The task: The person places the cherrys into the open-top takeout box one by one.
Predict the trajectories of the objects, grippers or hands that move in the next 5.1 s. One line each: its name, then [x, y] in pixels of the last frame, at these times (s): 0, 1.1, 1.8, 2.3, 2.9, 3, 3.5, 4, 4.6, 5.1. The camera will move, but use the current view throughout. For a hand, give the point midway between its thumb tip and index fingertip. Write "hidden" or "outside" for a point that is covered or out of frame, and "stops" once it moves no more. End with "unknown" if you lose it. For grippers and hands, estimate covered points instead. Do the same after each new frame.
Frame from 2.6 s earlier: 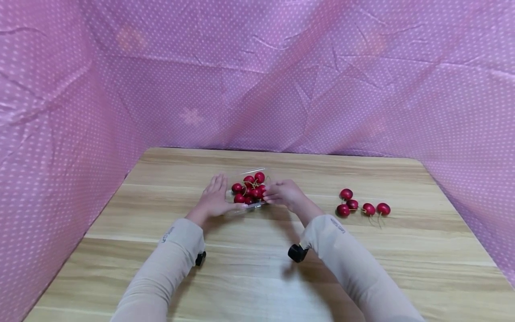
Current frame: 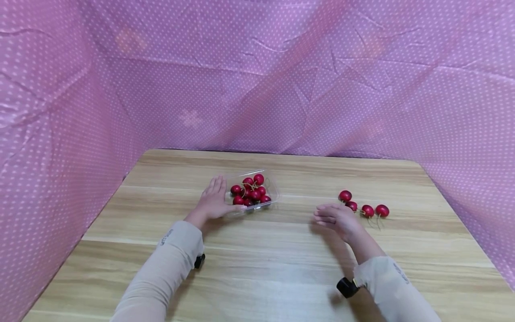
right hand: [314, 208] [338, 213] [354, 214] [362, 212] [364, 211] [364, 211] [360, 211] stops

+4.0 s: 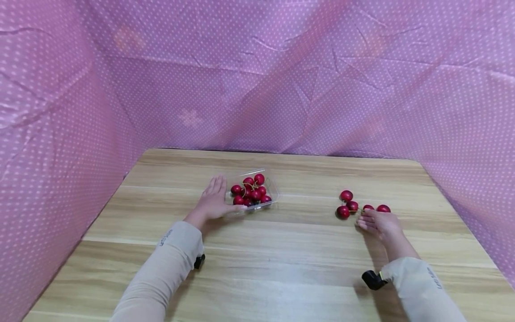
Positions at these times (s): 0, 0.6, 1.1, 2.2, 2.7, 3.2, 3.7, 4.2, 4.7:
pair of red cherries: [348, 209] [347, 211] [349, 214] [331, 208] [320, 209] [309, 207] [298, 201] [289, 192] [280, 189]
right hand: [358, 210] [358, 209] [360, 212] [343, 207] [330, 204] [319, 201] [308, 195] [297, 188] [289, 185]

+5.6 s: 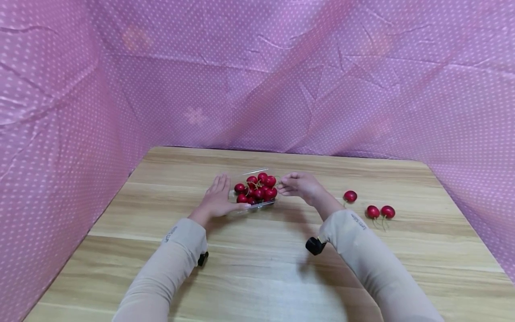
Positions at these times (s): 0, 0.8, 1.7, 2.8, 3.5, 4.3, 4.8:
pair of red cherries: [270, 187] [256, 184] stops
right hand: [277, 181] [266, 183] [264, 179] [278, 181] [284, 185] [296, 192] [306, 199]

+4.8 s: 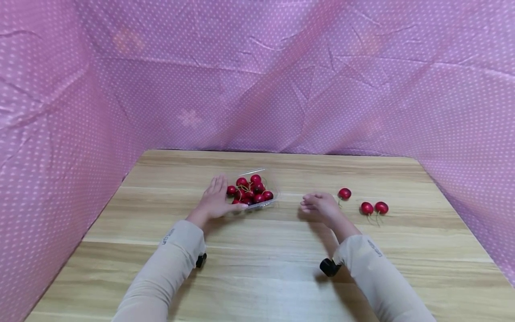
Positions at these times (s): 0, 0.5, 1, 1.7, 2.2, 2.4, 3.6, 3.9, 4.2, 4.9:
right hand: [301, 198] [314, 203] [323, 207] [336, 210] [348, 213] [351, 214] [371, 219] [379, 219] [385, 219] [376, 216]

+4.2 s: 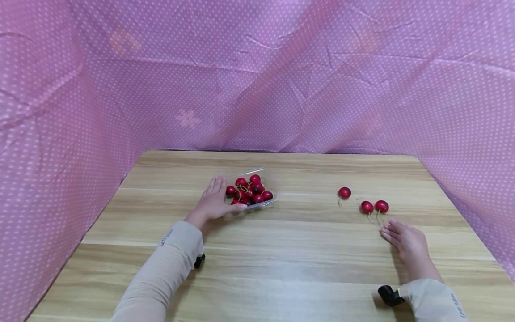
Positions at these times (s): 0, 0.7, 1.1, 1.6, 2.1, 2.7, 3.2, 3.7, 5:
pair of red cherries: [374, 207] [374, 206] [372, 205] [366, 208] [360, 209] [348, 204] [333, 197] [313, 188] [275, 184]
right hand: [385, 218] [375, 215] [375, 215] [375, 212] [370, 213] [359, 209] [345, 203] [323, 193] [286, 183]

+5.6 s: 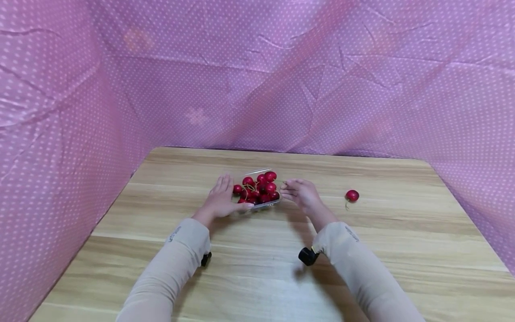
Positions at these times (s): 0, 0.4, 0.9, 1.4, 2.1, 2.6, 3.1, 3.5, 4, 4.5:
pair of red cherries: [270, 182] [263, 182] [254, 185] [248, 189] [246, 195] [243, 197] stops
right hand: [282, 181] [273, 181] [264, 181] [256, 184] [253, 188] [256, 184] [264, 182] [278, 181] [292, 184] [306, 192]

